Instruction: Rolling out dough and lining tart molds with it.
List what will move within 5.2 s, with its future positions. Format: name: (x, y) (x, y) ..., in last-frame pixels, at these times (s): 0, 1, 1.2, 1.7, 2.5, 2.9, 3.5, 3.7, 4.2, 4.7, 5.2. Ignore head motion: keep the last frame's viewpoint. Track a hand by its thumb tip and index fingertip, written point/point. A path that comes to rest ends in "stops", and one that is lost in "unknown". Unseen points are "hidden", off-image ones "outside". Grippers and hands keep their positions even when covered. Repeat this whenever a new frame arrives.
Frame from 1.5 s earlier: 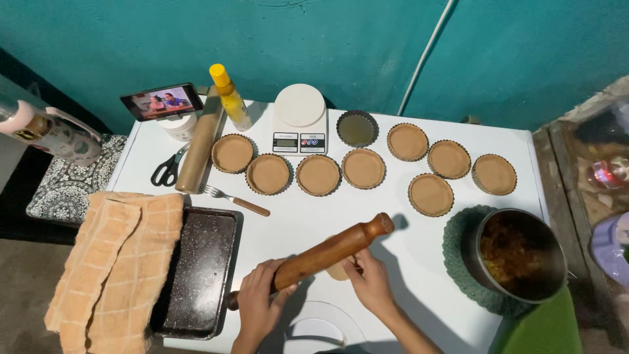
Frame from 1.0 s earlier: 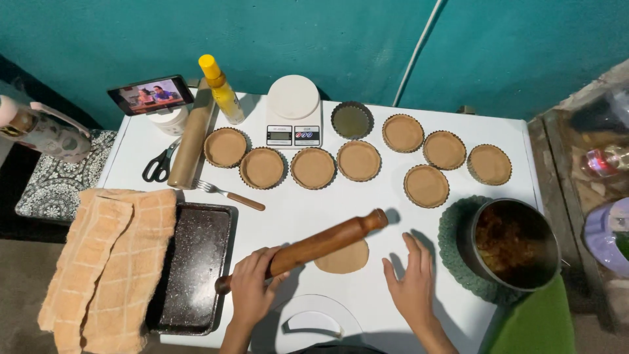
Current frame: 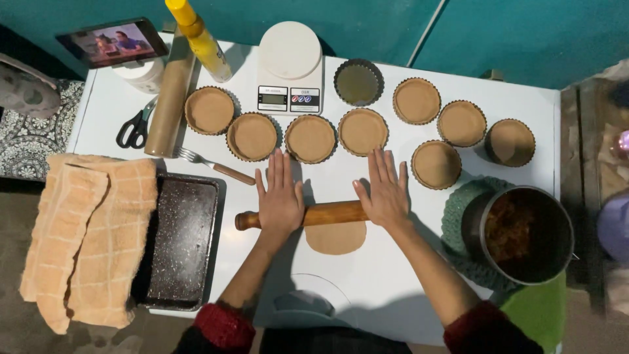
wooden rolling pin: (320, 213) (324, 242) (322, 232) (324, 240) (264, 255) (251, 249) (247, 243) stops
flat round of dough: (335, 230) (335, 226) (336, 232) (339, 231) (334, 241) (333, 243) (333, 243) (336, 247) (329, 251) (326, 238) (317, 230)
left hand: (299, 187)/(284, 158) (304, 248)/(296, 217) (307, 220)/(298, 190) (314, 242)/(300, 210) (269, 284)/(245, 269) (256, 273)/(230, 262) (342, 222)/(348, 206) (345, 223)/(345, 218) (331, 229)/(327, 226) (312, 241)/(328, 227) (294, 216)/(304, 209)
right hand: (356, 186)/(373, 155) (353, 249)/(369, 212) (351, 221)/(368, 187) (359, 240)/(376, 206) (376, 252)/(397, 229) (346, 226)/(353, 205) (346, 220)/(351, 216) (348, 230)/(356, 215) (335, 239)/(340, 233) (324, 200)/(325, 188) (331, 109)/(367, 53)

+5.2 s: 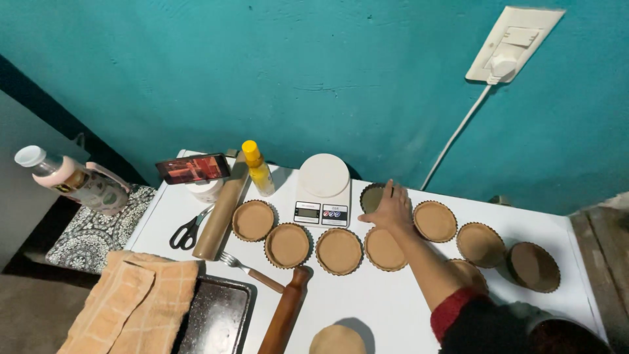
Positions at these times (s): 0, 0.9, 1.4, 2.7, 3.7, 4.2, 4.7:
flat round of dough: (337, 343) outside outside outside stops
fluted metal tart mold: (377, 200) outside outside outside outside stops
left hand: (315, 323)/(325, 316) outside outside (349, 347)/(345, 331) (348, 349)/(343, 327) (353, 350)/(345, 328) (348, 353)/(343, 337)
right hand: (360, 221)/(393, 179) outside/(380, 326) outside (393, 344)/(400, 344) (386, 344)/(401, 338) outside/(406, 343) outside/(396, 348)

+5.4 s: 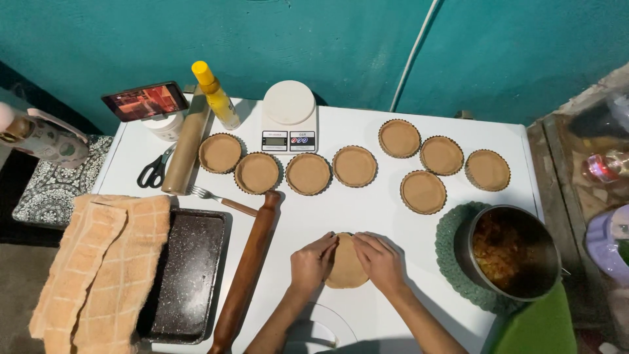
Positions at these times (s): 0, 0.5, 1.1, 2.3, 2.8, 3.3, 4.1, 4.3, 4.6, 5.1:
right hand: (358, 246)/(355, 236) (354, 243)/(348, 234) (342, 239)/(341, 230) unknown

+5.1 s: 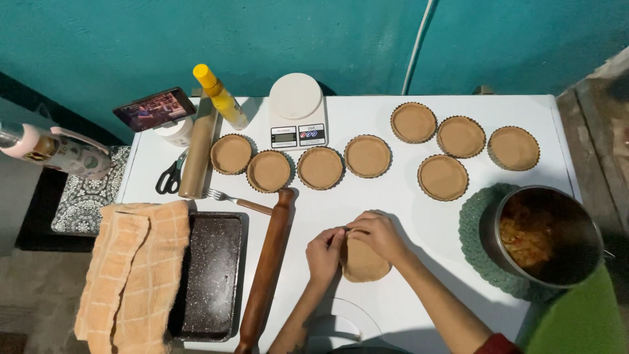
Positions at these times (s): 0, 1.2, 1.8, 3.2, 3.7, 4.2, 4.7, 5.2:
left hand: (342, 231)/(342, 230) (348, 235)/(345, 226) (347, 235)/(342, 224) (351, 238)/(350, 225) (364, 291)/(338, 221) (359, 294)/(340, 224) (356, 282)/(341, 226) (358, 282)/(337, 224)
right hand: (352, 233)/(351, 223) (355, 255)/(348, 226) (361, 252)/(353, 227) (365, 232)/(368, 226) (357, 231)/(361, 226) (364, 243)/(374, 224) (376, 243)/(387, 242) (373, 240)/(388, 240)

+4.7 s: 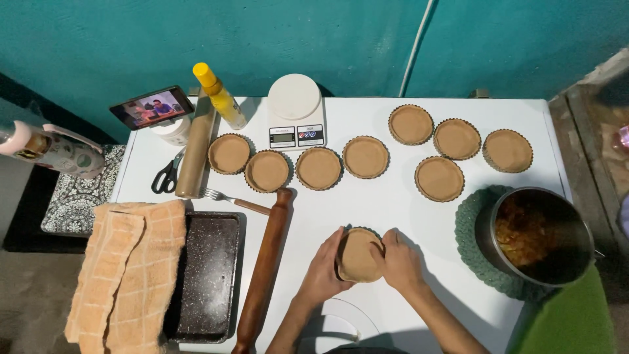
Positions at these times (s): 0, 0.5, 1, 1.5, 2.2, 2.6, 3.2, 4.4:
flat round of dough: (361, 255) (360, 256) (361, 255) (359, 254) (365, 256) (367, 262) stops
fluted metal tart mold: (361, 255) (360, 256) (361, 255) (359, 254) (365, 256) (367, 262) stops
left hand: (354, 283)/(340, 226) (356, 283)/(336, 225) (355, 283)/(334, 225) (358, 282)/(333, 224) (369, 291)/(334, 244) (352, 288)/(342, 258) (363, 299)/(334, 245) (355, 247)/(355, 243)
right hand: (373, 244)/(385, 243) (370, 241)/(385, 242) (369, 237)/(379, 236) (372, 258)/(374, 226) (380, 241)/(382, 235) (381, 241)/(381, 235) (368, 238)/(367, 232) (373, 244)/(368, 236)

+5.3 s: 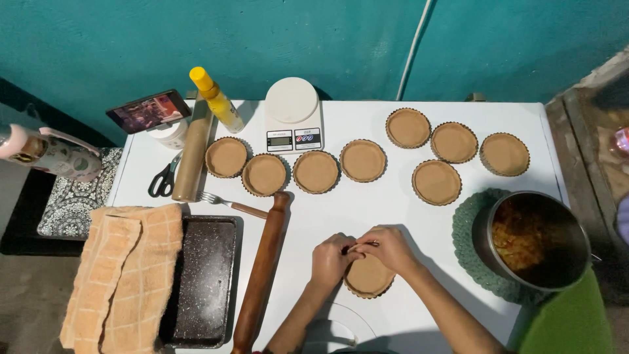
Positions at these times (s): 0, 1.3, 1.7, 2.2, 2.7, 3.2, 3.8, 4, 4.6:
right hand: (360, 248)/(359, 242) (376, 251)/(367, 233) (376, 264)/(371, 241) (377, 263)/(372, 239) (376, 265)/(374, 236) (368, 272)/(363, 242) (368, 249)/(365, 238) (366, 241)/(366, 237) (363, 246)/(364, 239)

